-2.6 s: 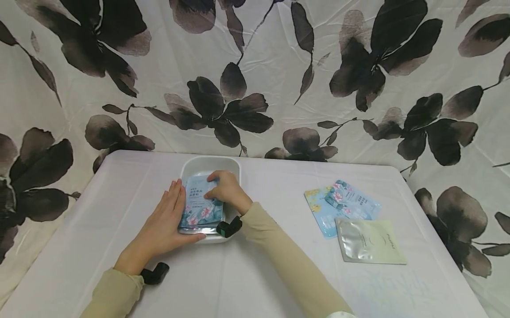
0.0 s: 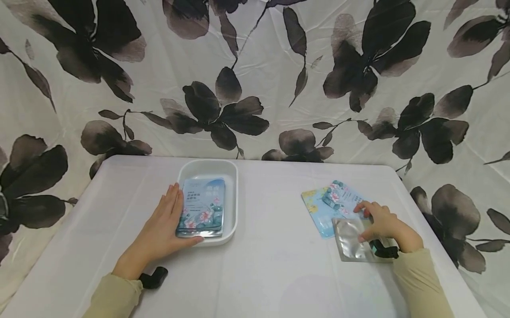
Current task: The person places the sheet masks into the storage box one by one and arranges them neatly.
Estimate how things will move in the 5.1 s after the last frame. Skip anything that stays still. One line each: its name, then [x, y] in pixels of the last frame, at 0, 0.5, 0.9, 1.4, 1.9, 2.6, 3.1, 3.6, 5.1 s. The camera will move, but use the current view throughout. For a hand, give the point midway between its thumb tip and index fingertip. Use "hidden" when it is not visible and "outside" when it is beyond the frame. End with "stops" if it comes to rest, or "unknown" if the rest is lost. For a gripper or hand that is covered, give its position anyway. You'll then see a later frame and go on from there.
pale green and silver sheet mask packet: [367, 240] [366, 242] [365, 245] [360, 263] [326, 260] [286, 229] [264, 209] [246, 197] [201, 201]
right hand: [347, 225] [351, 230] [354, 236] [344, 248] [317, 241] [289, 212] [267, 205] [250, 193] [199, 194]

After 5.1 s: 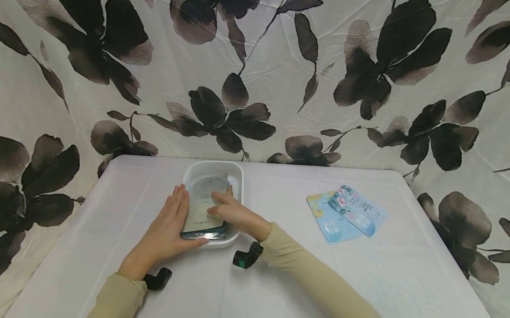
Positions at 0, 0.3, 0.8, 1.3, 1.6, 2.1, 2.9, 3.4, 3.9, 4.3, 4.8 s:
blue sheet mask packet with pink flowers: [357, 209] [357, 209] [357, 209] [357, 209] [357, 209] [357, 209] [355, 210] [354, 211] [350, 212] [337, 208] [321, 206]
right hand: [203, 200] [201, 200] [214, 187] [264, 170] [302, 169] [349, 177] [350, 200] [350, 202] [350, 199] [340, 195] [325, 194]

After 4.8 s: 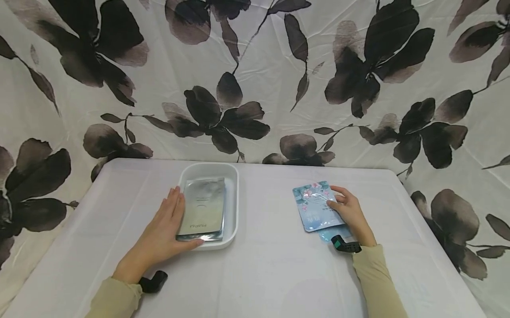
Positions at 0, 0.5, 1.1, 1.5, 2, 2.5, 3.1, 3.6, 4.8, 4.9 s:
blue sheet mask packet with pink flowers: [318, 206] [297, 202] [274, 204] [265, 201] [242, 198] [219, 195] [201, 204] stops
right hand: [321, 193] [300, 198] [280, 201] [273, 201] [253, 195] [222, 189] [204, 202] [202, 206] [204, 205] [207, 202]

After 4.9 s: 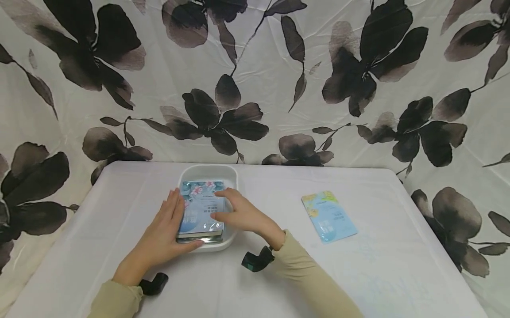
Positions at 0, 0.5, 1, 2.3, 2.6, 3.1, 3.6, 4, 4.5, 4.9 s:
light blue sheet mask packet with yellow flowers: [329, 216] [329, 216] [329, 216] [326, 215] [323, 214] [314, 211] [294, 209] [285, 205] [272, 197] [263, 191]
right hand: [207, 203] [256, 185] [310, 179] [321, 203] [318, 198] [309, 200] [294, 202] [286, 197] [274, 188] [264, 181]

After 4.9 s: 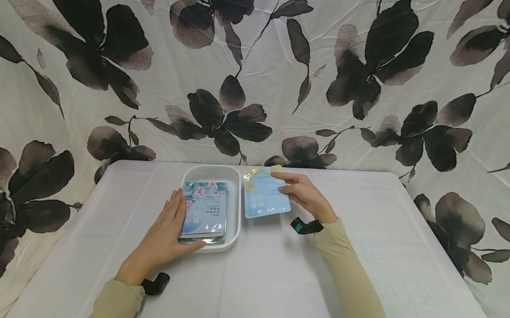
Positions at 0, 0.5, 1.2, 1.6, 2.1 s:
light blue sheet mask packet with yellow flowers: [266, 192] [244, 191] [215, 200] [205, 205] [204, 207]
right hand: [267, 182] [245, 179] [219, 192] [210, 200] [206, 203]

